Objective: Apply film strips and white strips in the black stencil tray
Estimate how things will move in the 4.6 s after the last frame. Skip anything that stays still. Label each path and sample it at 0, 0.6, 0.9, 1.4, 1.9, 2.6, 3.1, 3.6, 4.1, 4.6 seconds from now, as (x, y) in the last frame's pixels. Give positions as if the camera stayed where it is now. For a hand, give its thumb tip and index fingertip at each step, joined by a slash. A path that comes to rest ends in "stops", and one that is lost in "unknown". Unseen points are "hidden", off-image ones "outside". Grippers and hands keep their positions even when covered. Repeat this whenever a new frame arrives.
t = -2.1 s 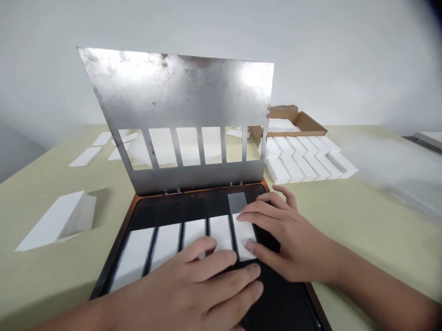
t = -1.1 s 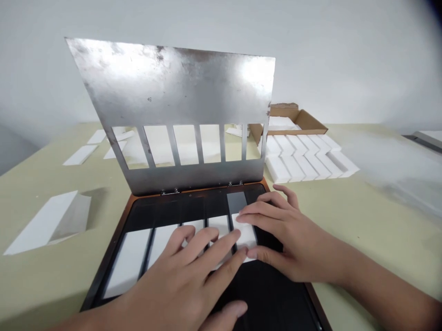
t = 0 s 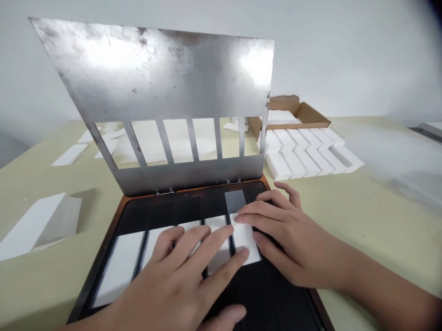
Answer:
narrow translucent film strip: (235, 203) (236, 203) (235, 202) (235, 202) (234, 203) (238, 222) hidden hidden hidden hidden
left hand: (237, 295)/(246, 254) (232, 291)/(237, 249) (247, 313)/(252, 275) (248, 309)/(249, 260) (246, 314)/(251, 256) (245, 320)/(247, 257) (242, 308)/(245, 253) (235, 299)/(248, 250) (238, 312)/(248, 252) (235, 309)/(246, 252)
right hand: (257, 240)/(238, 230) (249, 249)/(237, 227) (248, 240)/(238, 226) (252, 231)/(238, 228) (245, 241)/(234, 211) (247, 222)/(238, 215) (250, 234)/(241, 236) (251, 236)/(239, 235) (264, 234)/(265, 257) (264, 236)/(260, 255)

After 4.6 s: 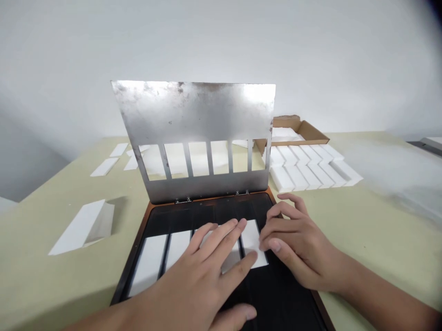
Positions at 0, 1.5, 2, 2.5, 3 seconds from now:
white rectangular strip: (148, 264) outside hidden hidden hidden
white rectangular strip: (178, 250) (178, 250) (186, 252) (177, 289) outside
white rectangular strip: (232, 254) (232, 254) (228, 255) (233, 295) outside
white rectangular strip: (253, 244) outside hidden hidden hidden
left hand: (247, 305)/(256, 254) outside (187, 292)/(193, 256) outside/(188, 277) outside
right hand: (271, 239)/(268, 256) outside outside/(226, 303) outside/(216, 307) outside

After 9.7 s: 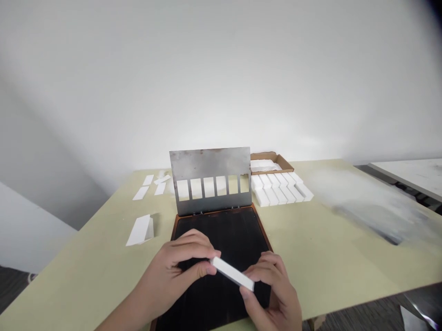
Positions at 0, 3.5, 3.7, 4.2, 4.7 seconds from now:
left hand: (213, 266)/(221, 261) (142, 240)/(156, 209) (141, 243)/(153, 207) unknown
right hand: (247, 287)/(248, 285) (285, 195)/(289, 189) (282, 197)/(284, 192) (283, 195)/(285, 188) (286, 195)/(287, 190)

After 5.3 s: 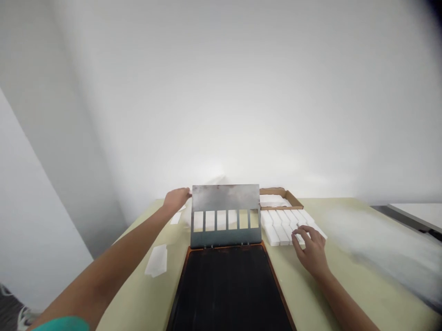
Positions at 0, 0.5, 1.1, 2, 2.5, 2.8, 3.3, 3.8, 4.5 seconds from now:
translucent bluish film sheet: (206, 195) (202, 209) (189, 251) (214, 256) (212, 260) (217, 261) (216, 264) (213, 273) (226, 281)
left hand: (192, 197)/(190, 192) (199, 195)/(197, 191) (179, 210)/(170, 220) (214, 219)/(218, 219) (215, 227)/(223, 231) (217, 233)/(226, 233) (213, 237)/(229, 231) (209, 242)/(231, 240) (194, 241)/(217, 252)
right hand: (295, 237)/(294, 234) (297, 235)/(296, 234) (236, 209)/(234, 194) (228, 229)/(222, 229) (226, 227)/(227, 237) (227, 232)/(229, 241) (226, 240)/(231, 244) (224, 244)/(230, 248) (236, 244)/(243, 261)

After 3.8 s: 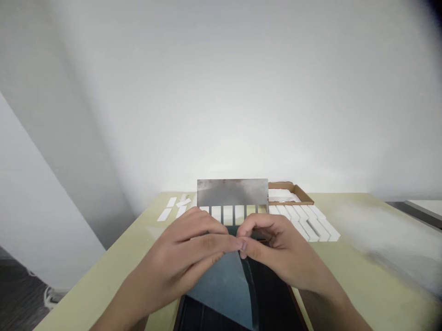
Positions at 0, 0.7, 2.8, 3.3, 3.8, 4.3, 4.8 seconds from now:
translucent bluish film sheet: (224, 285) (241, 297) (248, 273) (234, 288) (219, 303) (223, 254) (220, 309)
clear film backing sheet: hidden hidden (282, 226) (301, 237) (326, 311) (370, 317) (362, 324)
left hand: (218, 245)/(245, 247) (201, 245)/(229, 261) (201, 279)/(228, 287) unknown
right hand: (236, 249)/(242, 253) (250, 252)/(258, 270) (301, 213)/(305, 235) (323, 191)/(324, 215) (345, 267)/(361, 284) (378, 283)/(386, 293) (299, 307)/(291, 288)

